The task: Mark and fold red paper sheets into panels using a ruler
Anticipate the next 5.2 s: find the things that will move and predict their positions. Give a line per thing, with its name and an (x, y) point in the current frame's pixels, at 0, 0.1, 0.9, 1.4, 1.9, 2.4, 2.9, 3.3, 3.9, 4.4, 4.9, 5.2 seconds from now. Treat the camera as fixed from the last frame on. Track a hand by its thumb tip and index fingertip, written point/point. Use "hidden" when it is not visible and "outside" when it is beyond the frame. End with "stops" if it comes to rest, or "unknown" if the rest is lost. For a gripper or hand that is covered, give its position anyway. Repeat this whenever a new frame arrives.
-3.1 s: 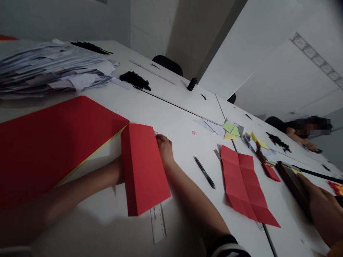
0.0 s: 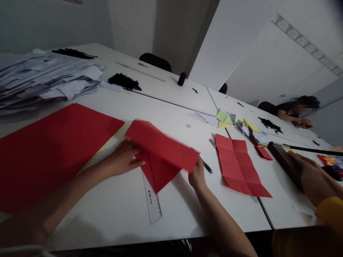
creased red paper sheet: (161, 153) (173, 145) (176, 162) (175, 168) (171, 174) (168, 177) (163, 178) (163, 177) (165, 174) stops
clear plastic ruler: (150, 188) (147, 174) (125, 155) (158, 161) (176, 185) (172, 186) (169, 178) (170, 173) (172, 170) (174, 168) stops
right hand: (184, 155)/(181, 150) (196, 147)/(191, 148) (203, 147)/(194, 152) (199, 150)/(192, 150) (192, 155)/(195, 143) (184, 160)/(185, 151) (180, 160)/(180, 152) (180, 160)/(180, 152) (182, 160)/(181, 152) stops

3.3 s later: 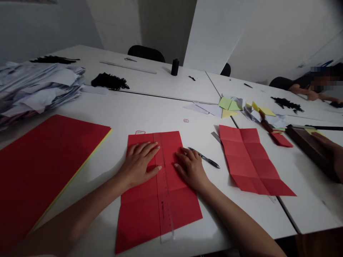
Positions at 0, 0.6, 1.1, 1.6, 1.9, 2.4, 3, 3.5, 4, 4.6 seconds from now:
creased red paper sheet: (158, 187) (160, 183) (161, 179) (162, 180) (160, 180) (160, 184) (160, 184) (160, 184) (161, 179) (162, 179)
clear plastic ruler: (162, 184) (166, 180) (168, 177) (167, 178) (167, 177) (165, 182) (165, 182) (165, 181) (168, 177) (167, 177)
right hand: (176, 164)/(176, 154) (178, 164)/(178, 154) (180, 163)/(180, 153) (180, 163)/(180, 153) (180, 163)/(179, 153) (178, 164)/(178, 154) (178, 164)/(178, 154) (182, 163)/(181, 152) (195, 157)/(193, 146) (195, 155)/(191, 147)

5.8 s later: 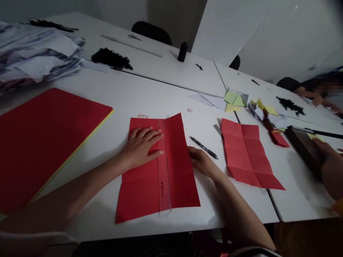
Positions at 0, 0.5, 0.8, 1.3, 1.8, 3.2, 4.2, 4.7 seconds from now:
creased red paper sheet: (158, 167) (159, 168) (158, 168) (149, 167) (151, 163) (145, 171) stops
left hand: (162, 151)/(164, 137) (161, 151)/(163, 137) (161, 151)/(163, 135) (155, 147)/(157, 144) (153, 147)/(160, 137) (152, 148)/(162, 140) (152, 148)/(160, 138) (150, 147)/(158, 140)
right hand: (186, 157)/(176, 149) (176, 152)/(168, 142) (172, 152)/(165, 141) (168, 150)/(162, 138) (175, 175)/(167, 164) (166, 129)/(163, 133) (166, 135)/(161, 128) (166, 125)/(161, 122)

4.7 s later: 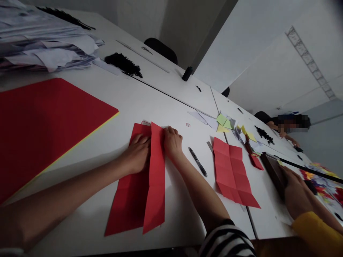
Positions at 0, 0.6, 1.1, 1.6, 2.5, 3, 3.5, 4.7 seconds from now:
creased red paper sheet: (142, 177) (143, 176) (145, 173) (145, 172) (159, 180) (161, 177) (163, 171) (163, 168)
clear plastic ruler: hidden hidden hidden hidden (150, 180) (146, 176) (150, 171) (152, 170)
left hand: (152, 154)/(159, 149) (154, 152)/(158, 149) (153, 153)/(158, 148) (153, 155)/(158, 150) (152, 158)/(158, 148) (148, 160)/(151, 146) (150, 162)/(155, 147) (152, 163)/(157, 147)
right hand: (169, 135)/(163, 131) (173, 162)/(164, 154) (175, 191)/(165, 181) (178, 241)/(166, 234) (183, 155)/(181, 145) (184, 154)/(181, 148) (186, 156)/(183, 148) (187, 157)/(184, 149)

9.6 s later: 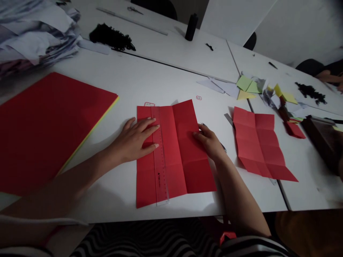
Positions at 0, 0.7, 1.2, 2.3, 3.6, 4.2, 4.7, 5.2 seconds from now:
right hand: (195, 133)/(191, 125) (194, 133)/(191, 125) (194, 132)/(191, 125) (195, 133)/(191, 126) (196, 133)/(192, 126) (194, 132)/(190, 125) (195, 131)/(189, 127) (194, 128)/(183, 128)

